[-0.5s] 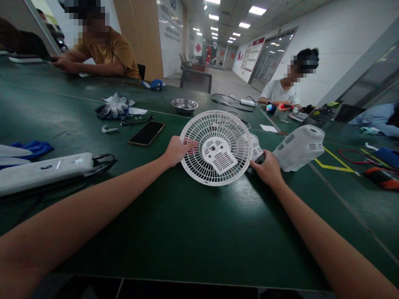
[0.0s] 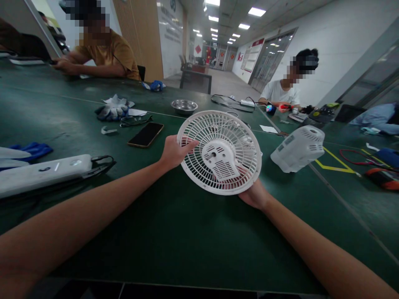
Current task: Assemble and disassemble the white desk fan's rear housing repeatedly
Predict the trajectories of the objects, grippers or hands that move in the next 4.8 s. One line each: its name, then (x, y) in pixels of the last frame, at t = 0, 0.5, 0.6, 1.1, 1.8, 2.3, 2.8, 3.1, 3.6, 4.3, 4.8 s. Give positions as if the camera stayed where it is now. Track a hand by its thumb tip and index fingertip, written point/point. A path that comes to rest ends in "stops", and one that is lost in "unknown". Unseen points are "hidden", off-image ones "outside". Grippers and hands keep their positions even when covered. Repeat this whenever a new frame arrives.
white fan grille with motor: (219, 153) (216, 164) (212, 168) (210, 169) (209, 169) (209, 171) (209, 172) (208, 184) (207, 183) (207, 184) (211, 177)
white vented motor cover: (249, 149) (249, 149) (249, 149) (249, 149) (251, 148) (231, 147) (227, 155) (228, 161) stops
left hand: (199, 142)/(194, 144) (189, 129)/(197, 148) (192, 131)/(198, 148) (200, 145)/(199, 151) (199, 145)/(198, 148) (199, 144)/(197, 145) (214, 161)/(218, 143) (216, 177)/(218, 153) (216, 177)/(219, 155) (215, 178)/(219, 157) (213, 169)/(224, 142)
right hand: (234, 164)/(221, 165) (238, 168)/(242, 153) (232, 172)/(238, 154) (232, 172)/(238, 153) (257, 152)/(260, 148) (236, 164)/(246, 147) (230, 171)/(240, 147) (232, 177)/(237, 149) (228, 177)/(234, 149) (224, 177)/(235, 149) (225, 181)/(239, 145)

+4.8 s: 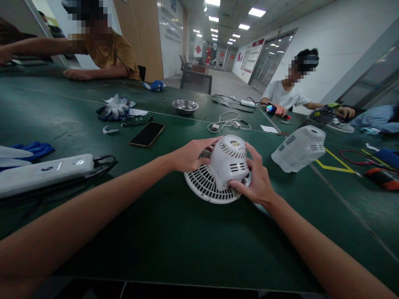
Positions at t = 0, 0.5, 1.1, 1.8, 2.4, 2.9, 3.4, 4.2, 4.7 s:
white fan grille with motor: (213, 176) (218, 178) (218, 178) (218, 177) (217, 171) (228, 155) (224, 157) (216, 153) (216, 153)
white vented motor cover: (230, 160) (228, 161) (227, 162) (230, 163) (237, 154) (244, 162) (266, 147) (267, 156) (267, 156)
left hand: (215, 168)/(225, 141) (219, 185)/(232, 137) (218, 184)/(230, 142) (223, 185)/(229, 142) (198, 140)/(202, 146) (207, 144)/(207, 144) (205, 148)/(202, 149) (200, 147)/(198, 148) (200, 147)/(198, 148)
right hand: (227, 181)/(241, 144) (232, 185)/(238, 146) (233, 187)/(236, 148) (228, 184)/(239, 146) (234, 175)/(249, 139) (252, 160)/(232, 156) (260, 156)/(275, 141) unknown

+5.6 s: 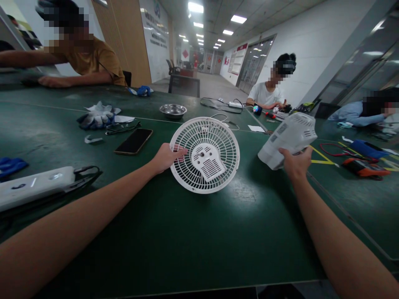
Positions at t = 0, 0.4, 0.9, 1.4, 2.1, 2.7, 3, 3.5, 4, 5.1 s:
white fan grille with motor: (204, 155) (205, 156) (205, 156) (206, 156) (206, 156) (207, 160) (213, 160) (199, 171) (199, 172) (197, 176)
white vented motor cover: hidden (304, 132) (304, 132) (305, 129) (242, 149) (235, 147) (235, 147) (235, 147) (235, 147) (210, 155)
left hand: (188, 151)/(187, 152) (188, 151)/(187, 152) (188, 151)/(187, 152) (188, 151)/(187, 152) (188, 150)/(187, 152) (187, 148)/(184, 153) (181, 143)/(186, 152) (187, 148)/(190, 152) (188, 148)/(189, 153) (199, 162)/(205, 148)
right hand: (280, 149)/(299, 144) (289, 145)/(310, 138) (291, 145)/(311, 137) (290, 145)/(314, 136) (235, 158)/(247, 150) (222, 167)/(209, 169) (233, 162)/(229, 152) (213, 177)/(221, 153) (235, 160)/(246, 139) (216, 172)/(225, 144)

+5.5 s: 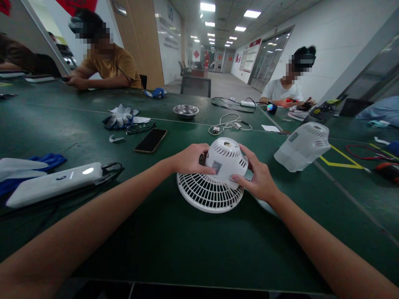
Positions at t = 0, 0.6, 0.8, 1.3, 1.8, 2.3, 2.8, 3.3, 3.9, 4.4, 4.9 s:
white fan grille with motor: (210, 183) (210, 182) (217, 178) (220, 178) (221, 179) (218, 173) (226, 157) (224, 160) (213, 156) stops
white vented motor cover: (226, 160) (227, 162) (227, 164) (227, 166) (227, 167) (235, 155) (240, 164) (253, 160) (264, 157) stops
stack of white motor covers: (302, 147) (302, 147) (302, 147) (302, 147) (302, 147) (302, 147) (302, 147) (302, 147) (306, 145) (301, 143) (301, 128)
left hand: (216, 174)/(218, 158) (216, 175)/(219, 156) (216, 173)/(225, 140) (218, 184)/(228, 142) (219, 188)/(227, 145) (204, 145)/(205, 144) (205, 144)/(205, 145) (206, 147)/(203, 149) (199, 147)/(197, 148) stops
right hand: (232, 177)/(238, 144) (227, 180)/(237, 142) (228, 185)/(235, 147) (233, 185)/(234, 150) (231, 187)/(233, 150) (236, 174)/(247, 141) (248, 159)/(233, 160) unknown

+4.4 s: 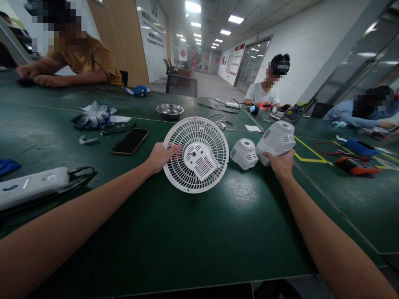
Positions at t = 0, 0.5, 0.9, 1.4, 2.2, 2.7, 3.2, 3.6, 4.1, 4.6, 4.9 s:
white fan grille with motor: (196, 155) (198, 155) (197, 156) (198, 155) (198, 155) (198, 155) (198, 154) (199, 155) (201, 159) (204, 166) (195, 172)
white vented motor cover: hidden hidden hidden hidden (293, 129) (298, 128) (249, 134) (228, 151) (227, 149) (224, 145) (224, 145)
stack of white motor covers: (276, 141) (271, 126) (264, 133) (278, 139) (274, 142) (275, 142) (267, 144) stops
left hand: (182, 147)/(180, 148) (183, 146)/(181, 148) (182, 147)/(181, 148) (182, 146)/(181, 148) (182, 147)/(181, 149) (182, 147)/(181, 149) (182, 146)/(181, 148) (180, 142)/(179, 148) (176, 138)/(175, 147) unknown
right hand: (263, 153)/(283, 148) (256, 142)/(279, 136) (255, 145)/(275, 139) (273, 144)/(292, 139) (280, 143)/(298, 134) (284, 142)/(302, 134) (249, 149)/(262, 138) (228, 158)/(236, 149) (215, 166)/(205, 161) (223, 165)/(231, 148) (209, 176)/(218, 151)

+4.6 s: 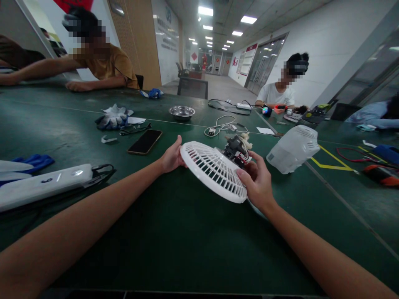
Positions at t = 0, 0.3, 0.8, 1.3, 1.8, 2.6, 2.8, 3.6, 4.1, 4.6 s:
white fan grille with motor: (216, 169) (207, 175) (205, 176) (206, 176) (203, 180) (202, 186) (202, 186) (214, 181) (214, 181) (214, 172)
white vented motor cover: (242, 147) (242, 147) (242, 147) (241, 146) (220, 160) (219, 164) (219, 164) (220, 169) (220, 170) (228, 154)
right hand: (236, 168)/(244, 151) (222, 179)/(231, 154) (239, 163)/(250, 143) (255, 150)/(251, 147) (227, 177)/(235, 151) (225, 183)/(232, 148) (224, 183)/(231, 148) (228, 189)/(229, 152) (228, 189)/(228, 155) (230, 173)/(243, 143)

